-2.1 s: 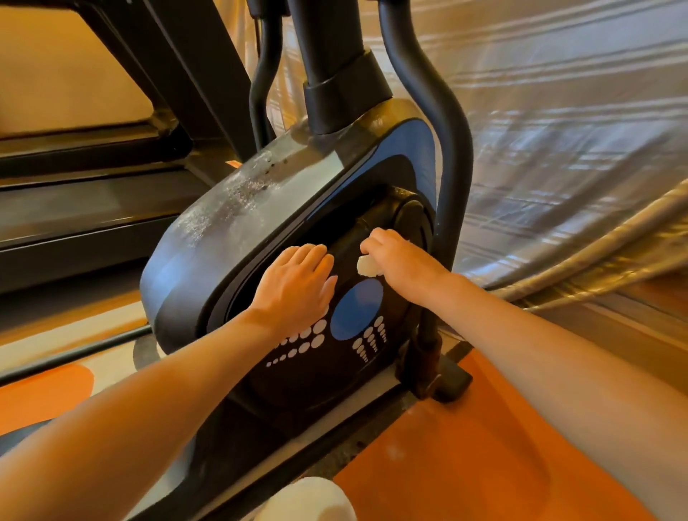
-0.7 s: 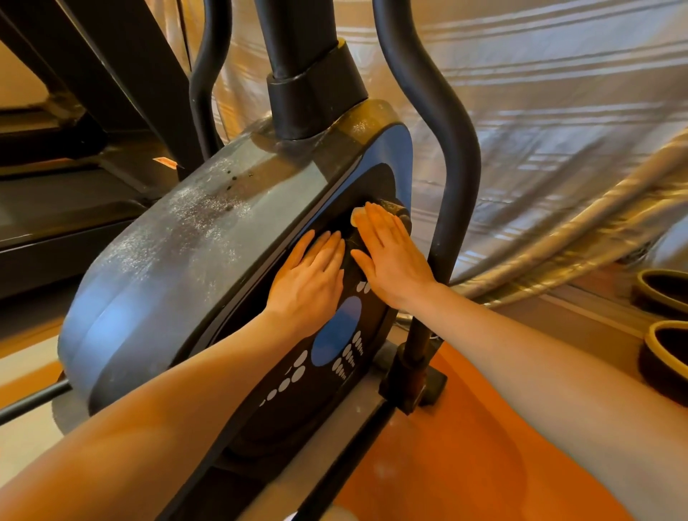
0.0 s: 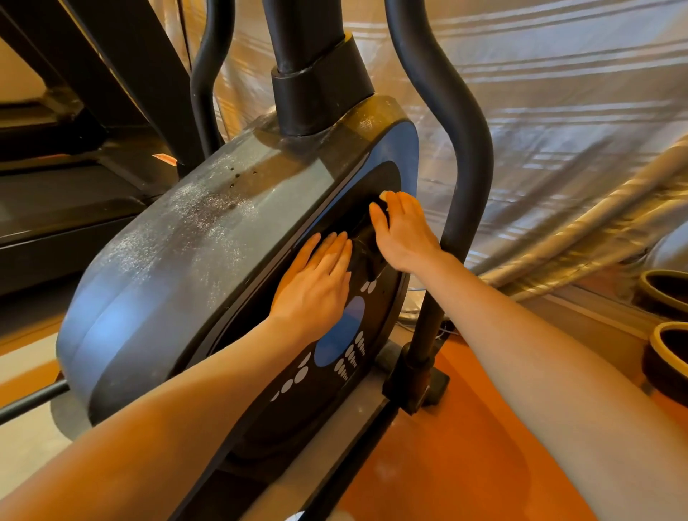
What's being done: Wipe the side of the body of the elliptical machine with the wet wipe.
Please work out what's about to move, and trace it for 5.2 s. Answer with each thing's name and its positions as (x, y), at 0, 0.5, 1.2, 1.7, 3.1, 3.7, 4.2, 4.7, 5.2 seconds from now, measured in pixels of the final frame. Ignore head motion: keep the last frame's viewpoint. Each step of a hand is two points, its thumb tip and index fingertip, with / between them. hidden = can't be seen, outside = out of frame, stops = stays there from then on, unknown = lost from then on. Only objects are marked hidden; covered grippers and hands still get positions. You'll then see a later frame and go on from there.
white wet wipe: (385, 196) (379, 202) (383, 198) (370, 219) (348, 235) (353, 246) (332, 279) (257, 317) (173, 306)
left hand: (344, 269)/(337, 241) (343, 271)/(336, 242) (342, 273)/(335, 245) (340, 279)/(336, 247) (331, 291)/(327, 260) (315, 307)/(311, 272) (283, 338)/(275, 289) (192, 390)/(172, 347) (125, 402)/(91, 352)
right hand: (374, 204)/(382, 193) (373, 230)/(382, 195) (370, 219)/(379, 196) (372, 250)/(376, 210) (370, 257)/(352, 225) (372, 259)/(354, 240) (350, 278)/(332, 267) (271, 314)/(254, 306) (196, 303)/(175, 299)

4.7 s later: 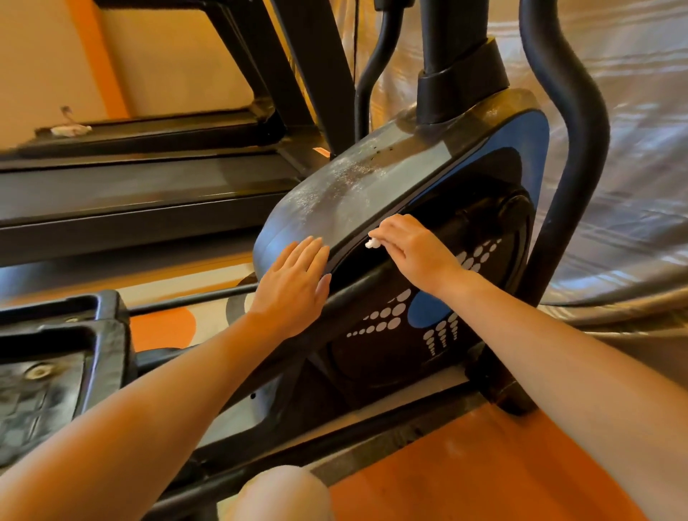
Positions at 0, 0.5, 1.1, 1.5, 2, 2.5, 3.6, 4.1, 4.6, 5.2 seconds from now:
white wet wipe: (373, 243) (326, 223) (315, 243) (307, 239) (290, 229) (295, 230) (283, 208) (277, 205) (273, 210) (296, 187)
left hand: (327, 276)/(320, 250) (292, 272)/(280, 242) (288, 264)/(277, 234) (286, 261)/(281, 228) (288, 262)/(279, 226) (286, 263)/(273, 225) stops
right hand: (383, 242)/(373, 236) (339, 224)/(328, 219) (319, 249)/(316, 243) (300, 253)/(307, 231) (280, 233)/(292, 213) (307, 236)/(297, 222) (284, 213)/(276, 204) (278, 211)/(276, 204) (275, 213)/(275, 209) (300, 191)/(299, 191)

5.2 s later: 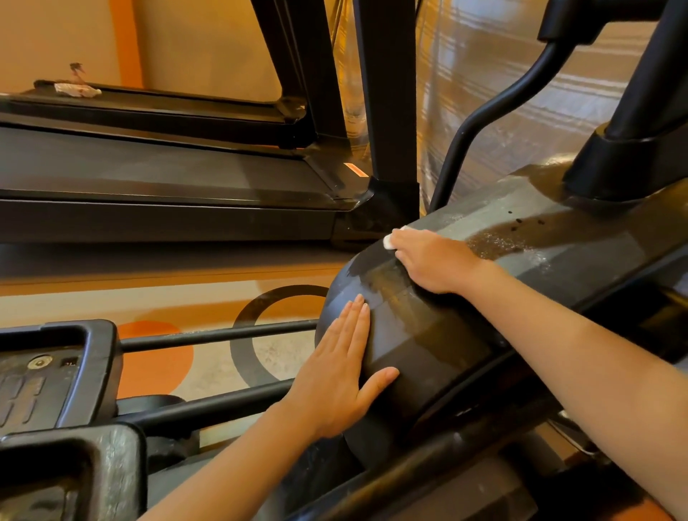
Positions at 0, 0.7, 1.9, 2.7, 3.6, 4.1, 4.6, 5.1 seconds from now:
white wet wipe: (391, 240) (408, 224) (430, 217) (440, 228) (462, 228) (483, 234) (495, 234) (503, 241)
left hand: (399, 370)/(369, 298) (398, 370)/(368, 299) (394, 370)/(370, 298) (393, 372)/(369, 298) (394, 373)/(367, 298) (395, 366)/(370, 296) (400, 360)/(383, 300) (398, 360)/(382, 302)
right hand: (399, 248)/(392, 243) (401, 237)/(407, 240) (439, 226)/(433, 232) (428, 255)/(429, 245) (448, 249)/(455, 227) (474, 255)/(470, 243) (484, 251)/(484, 245) (496, 261)/(486, 243)

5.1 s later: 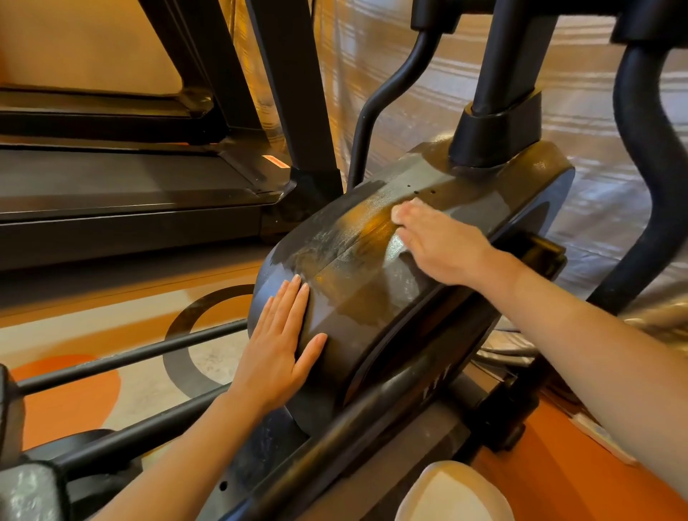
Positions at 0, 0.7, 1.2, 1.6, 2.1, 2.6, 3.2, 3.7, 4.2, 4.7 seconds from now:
white wet wipe: (402, 211) (395, 237) (424, 244) (433, 235) (438, 224) (407, 234) (459, 196) (454, 184) (442, 180) (435, 176)
right hand: (398, 229)/(390, 214) (389, 269)/(384, 245) (412, 278)/(412, 247) (438, 257)/(433, 230) (445, 243)/(434, 220) (421, 250)/(406, 228) (465, 211)/(450, 193) (451, 202)/(445, 189) (429, 201)/(432, 188) (424, 196)/(425, 189)

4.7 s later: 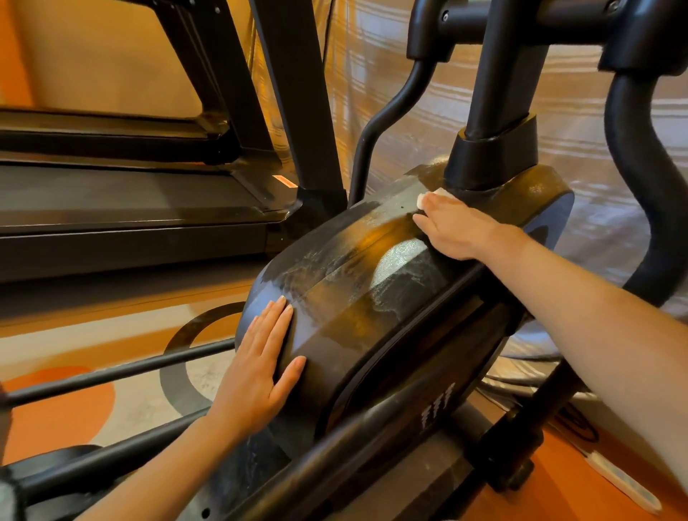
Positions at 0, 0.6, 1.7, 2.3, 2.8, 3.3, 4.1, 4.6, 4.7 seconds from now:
white wet wipe: (428, 198) (371, 219) (380, 199) (356, 208) (390, 181) (364, 208) (393, 225) (424, 221) (413, 241)
right hand: (416, 217)/(419, 211) (374, 237)/(370, 240) (365, 216)/(373, 215) (349, 223)/(360, 231) (369, 193)/(385, 195) (364, 221)/(361, 216) (399, 250)/(386, 221) (419, 256)/(411, 223) (423, 280)/(406, 242)

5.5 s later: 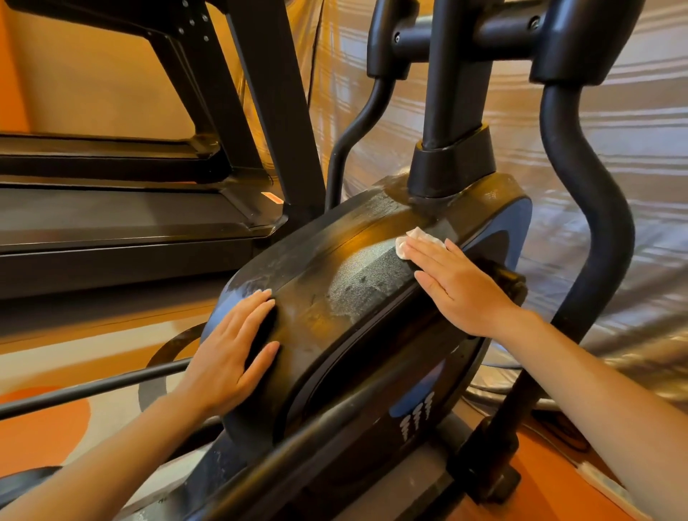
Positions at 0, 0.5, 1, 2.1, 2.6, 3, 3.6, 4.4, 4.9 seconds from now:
white wet wipe: (412, 242) (429, 231) (451, 212) (433, 199) (443, 204) (490, 187) (493, 183) (458, 196) (485, 189)
left hand: (278, 339)/(276, 296) (388, 264)/(386, 244) (421, 234)/(427, 209) (412, 233)/(422, 210) stops
right hand: (418, 270)/(403, 243) (433, 253)/(425, 229) (436, 233)/(437, 212) (428, 217)/(416, 200) (451, 224)/(439, 202) (464, 204)/(474, 185) (463, 201)/(487, 181) (446, 216)/(443, 193) (453, 202)/(463, 183)

